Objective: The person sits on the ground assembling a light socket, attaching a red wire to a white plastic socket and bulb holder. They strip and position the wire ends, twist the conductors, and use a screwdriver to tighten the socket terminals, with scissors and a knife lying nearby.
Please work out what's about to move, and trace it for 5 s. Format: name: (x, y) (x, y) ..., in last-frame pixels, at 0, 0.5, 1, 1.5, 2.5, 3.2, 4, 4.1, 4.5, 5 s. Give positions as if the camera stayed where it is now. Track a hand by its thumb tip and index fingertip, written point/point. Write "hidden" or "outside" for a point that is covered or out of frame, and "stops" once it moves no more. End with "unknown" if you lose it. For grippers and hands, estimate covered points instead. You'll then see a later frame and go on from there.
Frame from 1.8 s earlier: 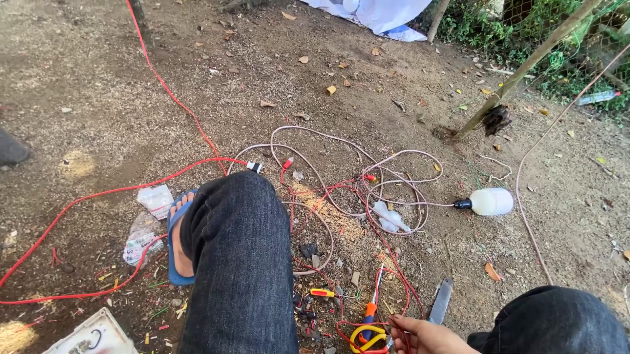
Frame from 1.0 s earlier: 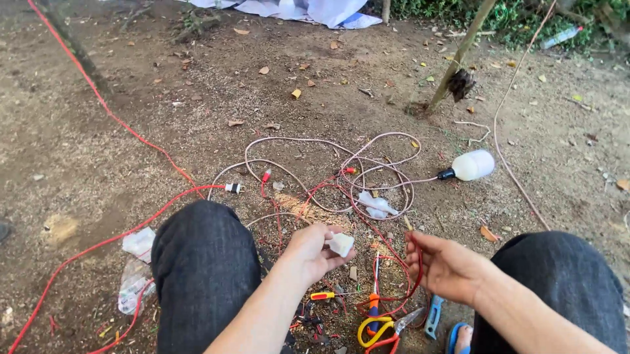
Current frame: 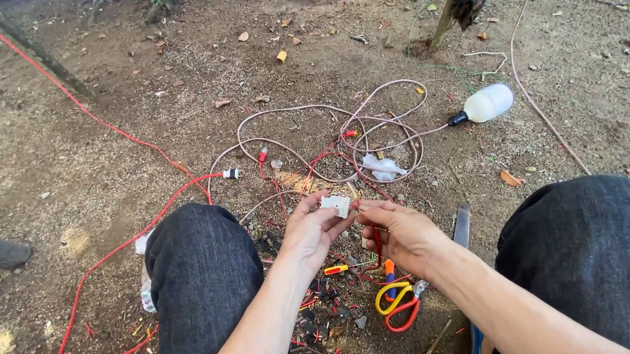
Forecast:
small white plastic socket: (336, 206) (340, 205) (343, 210) (342, 212) (349, 204) (345, 203) (327, 218) (329, 217) (333, 230) (331, 233)
red wire with stripped ends: (376, 238) (370, 242) (370, 243) (371, 244) (371, 246) (370, 245) (375, 244) (376, 246) (377, 248) (359, 222)
left hand: (335, 210)/(326, 190) (345, 214)/(332, 201) (343, 214)/(337, 205) (340, 215)/(337, 207) (345, 218)/(342, 202) (340, 216)/(339, 204) (327, 204)/(328, 210) (331, 197)/(333, 208) (342, 201)/(341, 204) (342, 206)/(339, 208)
right hand: (361, 208)/(358, 205) (358, 215)/(353, 211) (359, 214)/(356, 212) (359, 216)/(356, 214) (355, 215)/(353, 214) (356, 217)/(352, 209) (357, 219)/(356, 211) (359, 219)/(358, 210) (360, 219)/(357, 210) (353, 230)/(353, 217)

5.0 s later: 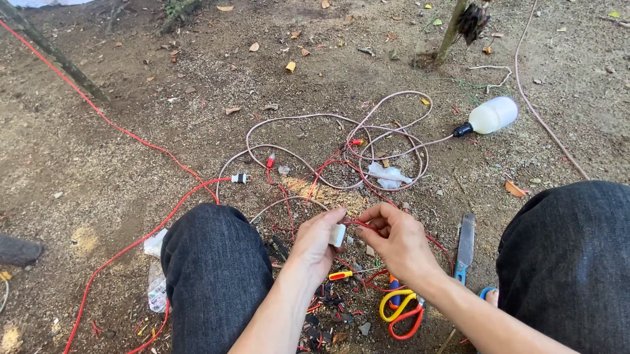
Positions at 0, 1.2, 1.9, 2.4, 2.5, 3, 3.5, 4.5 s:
small white plastic socket: (337, 235) (333, 238) (304, 161) (318, 229) (318, 234) (328, 242) (337, 252) (345, 211)
red wire with stripped ends: (364, 225) (354, 224) (360, 172) (350, 225) (349, 227) (351, 227) (369, 242) (379, 236)
left hand: (349, 209)/(345, 211) (346, 207)/(343, 199) (318, 132)/(312, 125) (329, 197)/(339, 203) (332, 206)/(335, 201) (343, 210)/(347, 205) (357, 217)/(357, 216) (338, 216)/(339, 203)
right hand: (358, 232)/(359, 220) (353, 233)/(352, 227) (387, 204)/(374, 214) (361, 243)/(344, 241) (359, 245)/(341, 244) (361, 238)/(358, 249) (371, 222)/(366, 220) (375, 223)/(368, 222)

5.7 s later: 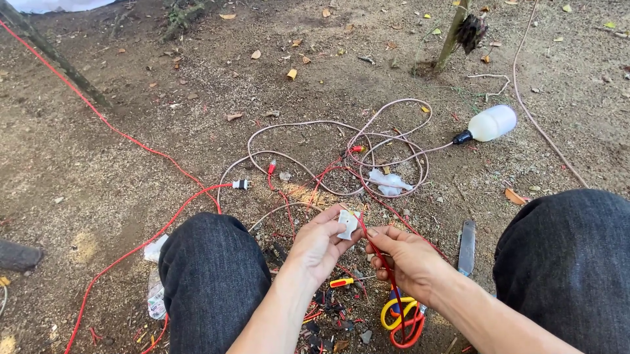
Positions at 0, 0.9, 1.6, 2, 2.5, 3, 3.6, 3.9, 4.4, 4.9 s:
small white plastic socket: (346, 224) (361, 223) (363, 222) (365, 221) (367, 218) (368, 219) (364, 223) (368, 219) (365, 227) (363, 226)
red wire with stripped ends: (377, 252) (369, 234) (366, 237) (367, 236) (369, 231) (367, 232) (366, 229) (370, 229) (396, 270) (404, 283)
left hand: (346, 228)/(341, 207) (358, 228)/(352, 215) (357, 224)/(354, 211) (361, 222)/(356, 211) (358, 221)/(354, 208) (361, 225)/(359, 209) (358, 220)/(357, 207) (364, 228)/(362, 211) (360, 227)/(360, 212) (357, 227)/(357, 210)
right hand: (369, 233)/(368, 236) (373, 237)/(370, 244) (367, 242)/(367, 244) (371, 243)/(371, 243) (374, 240)/(374, 243) (369, 240)/(370, 240) (369, 235)/(366, 233) (369, 230)/(369, 229) (378, 217)/(363, 223) (374, 225)/(374, 225)

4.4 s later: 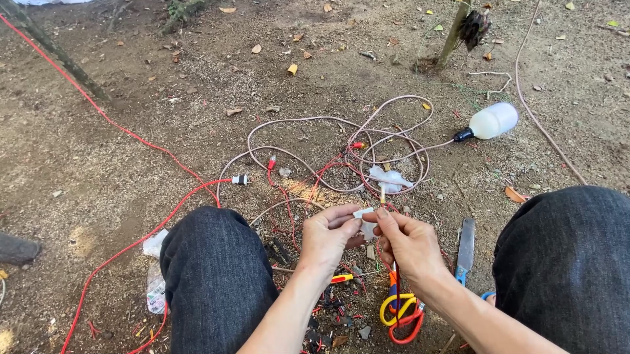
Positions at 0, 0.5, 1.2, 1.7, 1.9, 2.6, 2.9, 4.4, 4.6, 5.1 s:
small white plastic socket: (365, 222) (363, 221) (371, 218) (373, 219) (374, 220) (369, 231) (371, 232) (367, 240) (369, 242) (374, 240)
red wire with stripped ends: (396, 265) (403, 278) (415, 294) (421, 302) (423, 304) (421, 311) (416, 304) (400, 281) (398, 279) (404, 279)
left hand: (360, 222)/(360, 207) (357, 223)/(357, 205) (365, 229)/(366, 211) (367, 231)/(368, 213) (368, 230)/(370, 214) (364, 222)/(361, 216) (367, 226)/(366, 217) (360, 233)/(362, 224) (362, 234)/(365, 224) (365, 233)/(368, 222)
right hand: (378, 212)/(363, 218) (374, 221)/(374, 220) (373, 226)/(373, 226) (372, 226)/(372, 226) (373, 228)/(374, 227) (374, 230)/(374, 230) (375, 228)/(376, 232) (370, 237)/(370, 234) (368, 235)/(372, 238) (371, 231)/(375, 234)

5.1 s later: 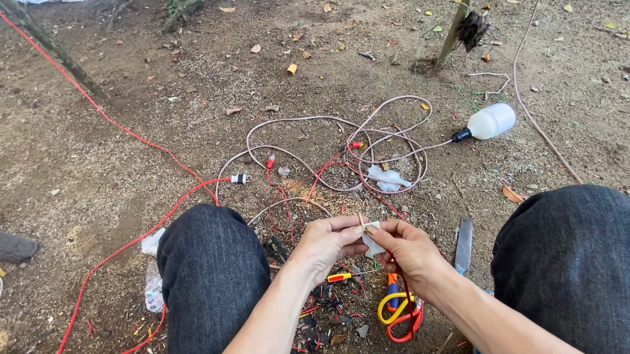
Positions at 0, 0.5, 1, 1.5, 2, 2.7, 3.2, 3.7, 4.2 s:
small white plastic socket: (372, 238) (370, 237) (368, 237) (371, 238) (364, 235) (352, 224) stops
red wire with stripped ends: (402, 277) (403, 281) (399, 281) (408, 291) (381, 251) (375, 256) (371, 259) stops
left hand: (364, 231)/(367, 221) (365, 232)/(367, 215) (363, 231)/(367, 215) (363, 229)/(364, 216) (356, 225)/(357, 220) (343, 217)/(342, 207) stops
right hand: (369, 230)/(373, 232) (369, 228)/(373, 230) (368, 228)/(371, 231) (369, 229)/(373, 231) (377, 226)/(367, 228) (365, 234)/(361, 235) (365, 240)/(362, 238) stops

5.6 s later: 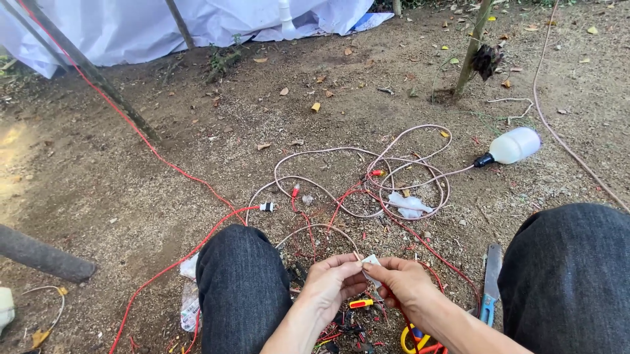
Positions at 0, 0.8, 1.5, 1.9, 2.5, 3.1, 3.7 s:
small white plastic socket: (372, 268) (369, 285) (365, 292) (361, 295) (367, 293) (373, 288) (379, 295)
red wire with stripped ends: (404, 317) (399, 329) (403, 336) (400, 336) (404, 333) (406, 335) (415, 341)
left hand: (362, 264)/(361, 257) (359, 283)/(357, 274) (350, 284)/(349, 282) (348, 289)/(347, 284) (351, 284)/(354, 282) (359, 274)/(361, 276) (366, 280)/(368, 284)
right hand: (363, 267)/(368, 269) (360, 281)/(364, 285) (352, 286)/(364, 294) (350, 290)/(356, 297) (355, 289)/(363, 297) (364, 282)/(371, 285) (367, 291)/(375, 295)

